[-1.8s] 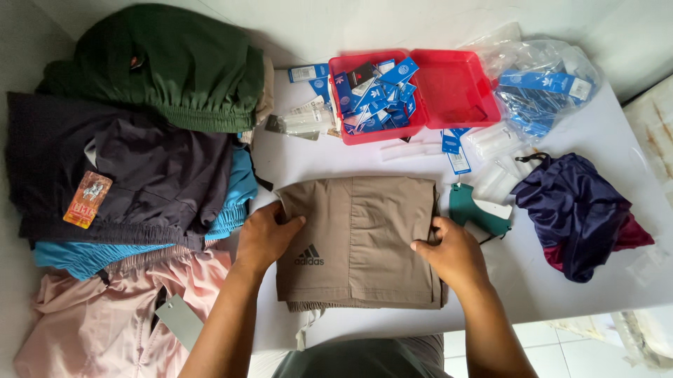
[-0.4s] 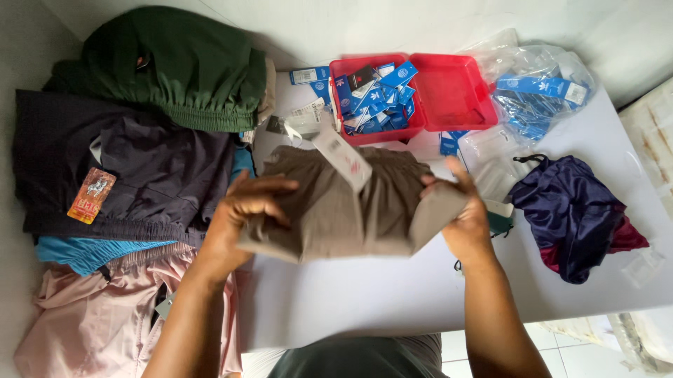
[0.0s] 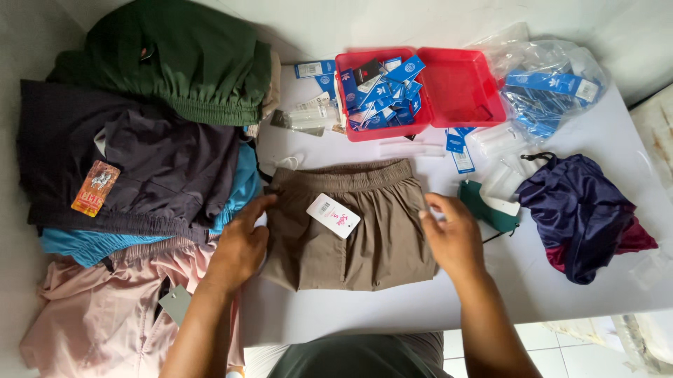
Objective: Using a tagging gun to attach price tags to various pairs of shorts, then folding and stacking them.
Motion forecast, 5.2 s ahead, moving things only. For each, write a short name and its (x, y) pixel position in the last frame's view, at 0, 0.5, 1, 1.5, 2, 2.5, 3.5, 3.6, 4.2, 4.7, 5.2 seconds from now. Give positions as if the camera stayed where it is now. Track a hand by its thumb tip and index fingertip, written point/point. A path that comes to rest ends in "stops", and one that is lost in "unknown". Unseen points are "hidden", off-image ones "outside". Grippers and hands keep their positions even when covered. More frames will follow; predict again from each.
tan shorts with white tag: (349, 228) (347, 225) (347, 225) (346, 226) (341, 246) (273, 294) (142, 316) (127, 321) (109, 324) stops
left hand: (260, 230)/(278, 198) (335, 229)/(309, 190) (301, 212)/(266, 172) (308, 204)/(297, 199) (282, 218)/(272, 190) (203, 269)/(200, 238) (48, 295)/(8, 258) (59, 294)/(43, 259) (117, 279)/(79, 251) (118, 280)/(76, 251) (111, 282)/(72, 253)
right hand: (424, 214)/(426, 197) (336, 232)/(342, 201) (395, 210)/(425, 180) (394, 213)/(404, 213) (402, 220)/(401, 202) (349, 264)/(346, 242) (203, 306)/(224, 256) (201, 294)/(206, 240) (175, 327)/(154, 283) (146, 359)/(136, 289) (155, 354)/(138, 288)

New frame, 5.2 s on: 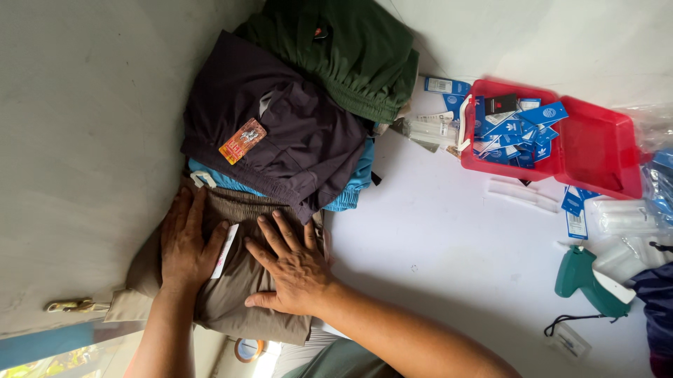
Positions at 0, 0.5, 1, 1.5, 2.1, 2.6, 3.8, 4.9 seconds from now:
left hand: (223, 226)/(200, 190) (225, 226)/(201, 189) (224, 226)/(199, 189) (219, 236)/(197, 196) (239, 245)/(222, 212) (238, 245)/(221, 212) (238, 245)/(221, 211) (406, 274)/(418, 260)
right hand: (246, 305)/(247, 240) (251, 303)/(253, 239) (230, 323)/(215, 255) (236, 312)/(234, 255) (245, 309)/(249, 238) (251, 310)/(256, 239) (264, 304)/(274, 233) (416, 288)/(452, 251)

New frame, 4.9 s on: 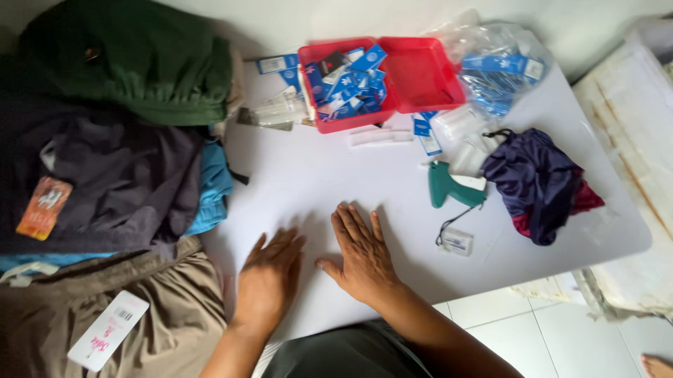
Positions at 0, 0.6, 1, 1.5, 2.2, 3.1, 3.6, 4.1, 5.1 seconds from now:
purple and maroon satin shorts: (538, 184) (538, 184) (534, 184) (576, 176) (320, 237) (320, 255) (314, 258) (328, 239) (320, 244)
left hand: (298, 257)/(305, 238) (375, 238)/(380, 222) (371, 238)/(381, 223) (367, 235)/(379, 221) (301, 222)/(302, 212) (274, 220)/(281, 228) (256, 249)/(251, 245) (258, 260)/(247, 250) (237, 273)/(228, 263)
right hand: (319, 263)/(334, 215) (377, 243)/(380, 216) (501, 197)/(522, 176) (610, 202)/(641, 173) (355, 235)/(355, 224) (314, 230)/(307, 209) (296, 216)/(294, 191) (300, 217)/(295, 200) (282, 234)/(277, 209)

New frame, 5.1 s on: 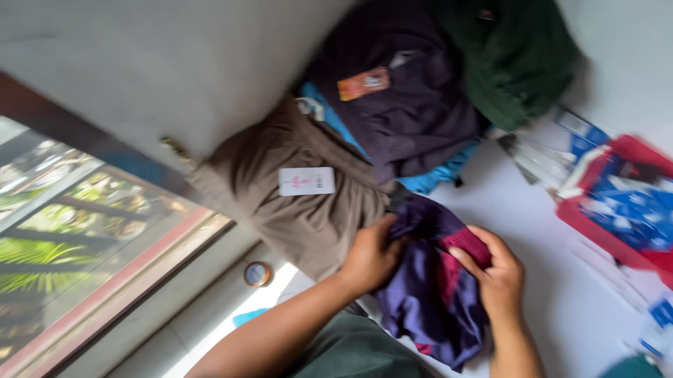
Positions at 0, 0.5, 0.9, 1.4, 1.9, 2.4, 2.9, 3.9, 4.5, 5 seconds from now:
purple and maroon satin shorts: (433, 278) (418, 269) (410, 266) (388, 257) (349, 251) (353, 253) (375, 256) (453, 292) (506, 276) (561, 276)
left hand: (404, 240)/(404, 227) (384, 228)/(386, 212) (384, 225)/(383, 207) (343, 208)/(355, 198) (302, 200)/(313, 193) (317, 203)/(320, 200) (361, 218)/(353, 211) (449, 236)/(449, 232) (486, 223)/(490, 217) (462, 259)/(492, 246)
right hand: (455, 251)/(469, 230) (455, 236)/(471, 215) (414, 258)/(424, 231) (408, 258)/(409, 245) (377, 274)/(369, 265) (380, 259)/(384, 250) (404, 258)/(428, 223) (513, 291)/(546, 274) (593, 287)/(633, 270) outside/(672, 354)

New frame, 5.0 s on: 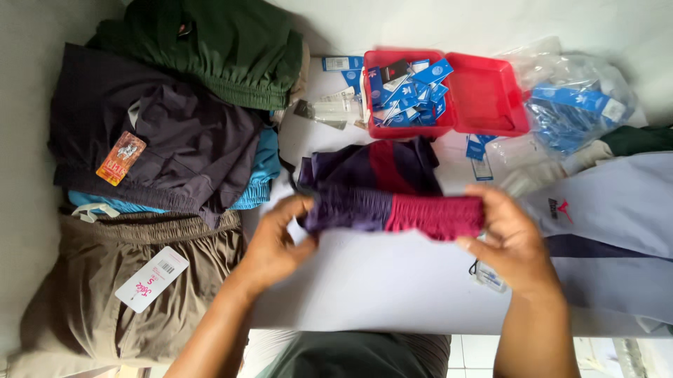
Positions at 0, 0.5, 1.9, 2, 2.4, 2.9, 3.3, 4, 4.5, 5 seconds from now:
purple and maroon satin shorts: (379, 194) (371, 230) (361, 212) (373, 208) (368, 221) (433, 108) (364, 213) (363, 201) (364, 212) (359, 210)
left hand: (311, 237)/(321, 211) (327, 297)/(328, 284) (364, 293)/(365, 252) (341, 253)/(355, 245) (313, 247)/(315, 206) (321, 116)/(328, 83) (311, 233)/(321, 225) (309, 222)/(289, 197) (306, 222)/(314, 204) (357, 240)/(359, 222)
right hand: (460, 243)/(469, 192) (443, 295)/(437, 281) (387, 184)/(420, 208) (401, 193)/(423, 203) (460, 204)/(432, 172) (546, 120)/(561, 86) (431, 248)/(433, 237) (407, 207)/(424, 175) (415, 224)/(426, 211) (381, 228)/(381, 225)

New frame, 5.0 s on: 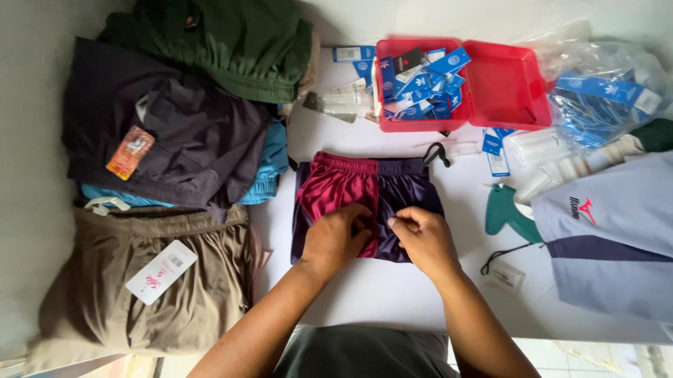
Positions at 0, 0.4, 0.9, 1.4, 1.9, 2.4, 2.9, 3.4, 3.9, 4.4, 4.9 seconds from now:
blue price tag with white barcode: (497, 163) (497, 163) (497, 163) (497, 163) (497, 163) (497, 163) (497, 163) (497, 163) (497, 163) (481, 170) (465, 176)
small blue price tag: (491, 145) (491, 145) (491, 145) (491, 145) (491, 145) (478, 142) (466, 140) (463, 144) (456, 147) (448, 155) (456, 139)
left hand: (366, 236)/(368, 217) (378, 221)/(382, 226) (385, 220)/(385, 217) (383, 223)/(383, 215) (383, 222)/(384, 214) (381, 223)/(381, 215) (383, 219)/(383, 211) (388, 223)/(384, 213) stops
right hand: (391, 224)/(391, 220) (399, 219)/(396, 218) (393, 223)/(390, 220) (416, 138)/(415, 128) (407, 121)/(405, 113) (439, 110)/(446, 110) (467, 154)/(465, 150) (470, 141)/(478, 141) (457, 157)/(461, 136) (439, 170)/(463, 146) (479, 164)/(474, 155)

